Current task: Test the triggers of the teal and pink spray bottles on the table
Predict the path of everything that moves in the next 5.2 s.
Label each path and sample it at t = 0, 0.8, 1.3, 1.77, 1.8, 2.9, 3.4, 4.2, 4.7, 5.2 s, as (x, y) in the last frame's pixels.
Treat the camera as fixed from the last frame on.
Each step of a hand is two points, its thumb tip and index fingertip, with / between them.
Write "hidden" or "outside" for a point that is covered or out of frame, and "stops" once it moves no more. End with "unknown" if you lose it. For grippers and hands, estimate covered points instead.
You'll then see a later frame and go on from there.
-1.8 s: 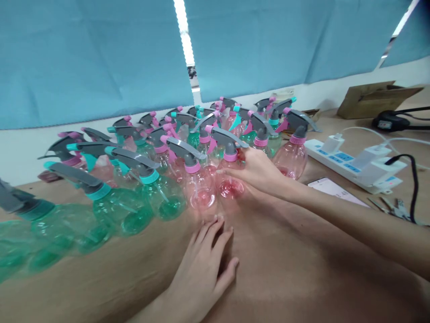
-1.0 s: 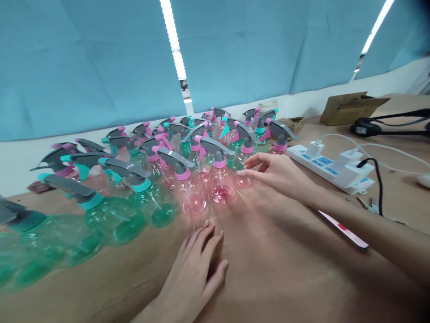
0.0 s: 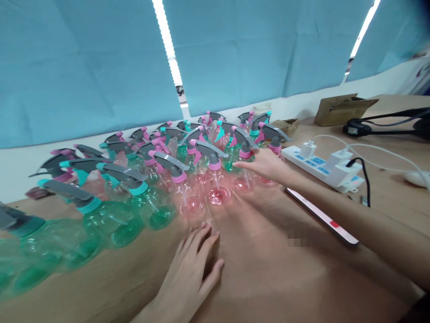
pink spray bottle with grey head: (244, 166) (232, 285) outside outside outside outside hidden (81, 322) hidden outside
left hand: (218, 259)/(220, 238) (238, 299)/(221, 234) outside/(191, 260) outside/(183, 260) outside/(182, 260) (181, 292)/(182, 258) stops
right hand: (235, 163)/(243, 160) (231, 302)/(230, 266) outside/(146, 273) (109, 295)/(133, 281) (112, 291)/(135, 280) (160, 236)/(163, 236) (150, 243)/(161, 238) (166, 233)/(176, 239) (154, 242)/(163, 239) (153, 243)/(172, 239)

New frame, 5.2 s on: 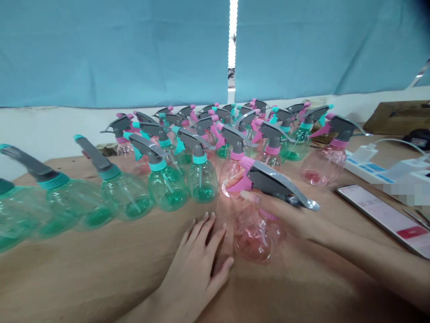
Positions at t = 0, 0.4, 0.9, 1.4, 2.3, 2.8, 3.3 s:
right hand: (241, 196)/(256, 198) (244, 194)/(243, 194) (243, 194)/(247, 195) (243, 193)/(256, 199) (245, 196)/(251, 195) (244, 196)/(248, 195) (243, 198)/(240, 194)

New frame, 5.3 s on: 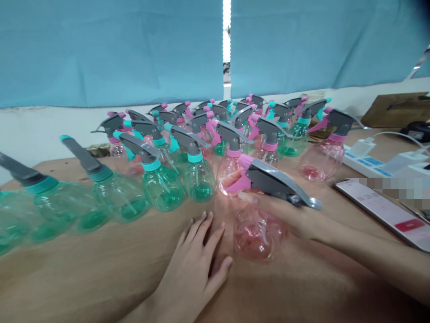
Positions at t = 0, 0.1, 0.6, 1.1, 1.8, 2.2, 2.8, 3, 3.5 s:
pink spray bottle with grey head: (261, 222) (261, 222) (262, 222) (263, 222) (262, 223) (262, 223) (271, 224) (304, 218) (314, 167)
left hand: (225, 257)/(225, 228) (225, 257)/(225, 227) (225, 257)/(225, 228) (225, 256)/(225, 227) (225, 256)/(225, 228) (224, 255)/(224, 228) (238, 252)/(238, 232) (249, 252)/(247, 227) (282, 243)/(278, 218)
right hand: (241, 196)/(229, 184) (241, 197)/(230, 187) (240, 196)/(247, 199) (243, 196)/(256, 198) unknown

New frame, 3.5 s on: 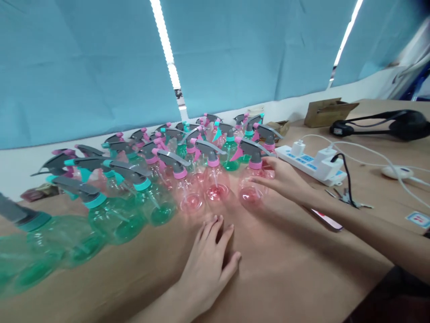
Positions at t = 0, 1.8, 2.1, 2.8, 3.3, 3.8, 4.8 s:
pink spray bottle with grey head: (253, 179) (244, 169) stops
pink spray bottle with grey head: (267, 153) hidden (272, 156) (222, 244) (169, 278) (167, 275) (149, 268)
left hand: (235, 253)/(233, 229) (255, 234)/(252, 217) (255, 235)/(254, 219) (235, 273)/(213, 216) (197, 305)/(184, 238) (193, 311)/(183, 241) (180, 280)/(181, 248)

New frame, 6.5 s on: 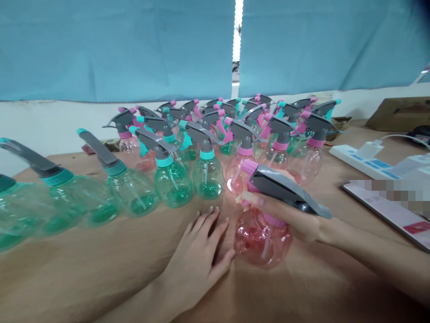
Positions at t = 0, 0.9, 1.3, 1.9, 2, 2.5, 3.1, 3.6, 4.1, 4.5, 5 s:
right hand: (240, 203)/(261, 205) (242, 203)/(250, 202) (241, 204)/(242, 196) (237, 213)/(245, 219) (240, 209)/(256, 218) (247, 212)/(254, 216) (246, 202)/(253, 208) (245, 202)/(244, 206) (246, 201)/(248, 206) (244, 202)/(258, 210) (246, 201)/(262, 209)

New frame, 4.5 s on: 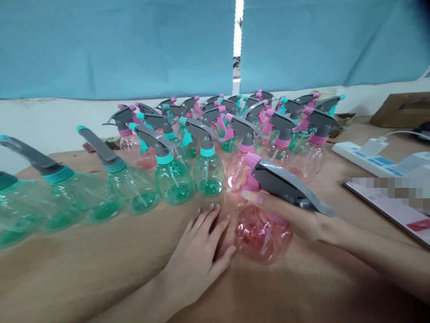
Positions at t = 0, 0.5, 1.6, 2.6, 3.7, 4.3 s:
pink spray bottle with grey head: (267, 223) (266, 222) (265, 221) (268, 224) (269, 223) (308, 225)
left hand: (230, 247)/(230, 220) (230, 247)/(230, 220) (230, 247)/(230, 221) (229, 246)/(230, 220) (229, 243)/(231, 220) (255, 244)/(259, 230)
right hand: (245, 199)/(258, 207) (247, 198)/(263, 207) (243, 201)/(241, 211) (249, 205)/(259, 207) (250, 231)/(245, 203) (308, 227)/(309, 209)

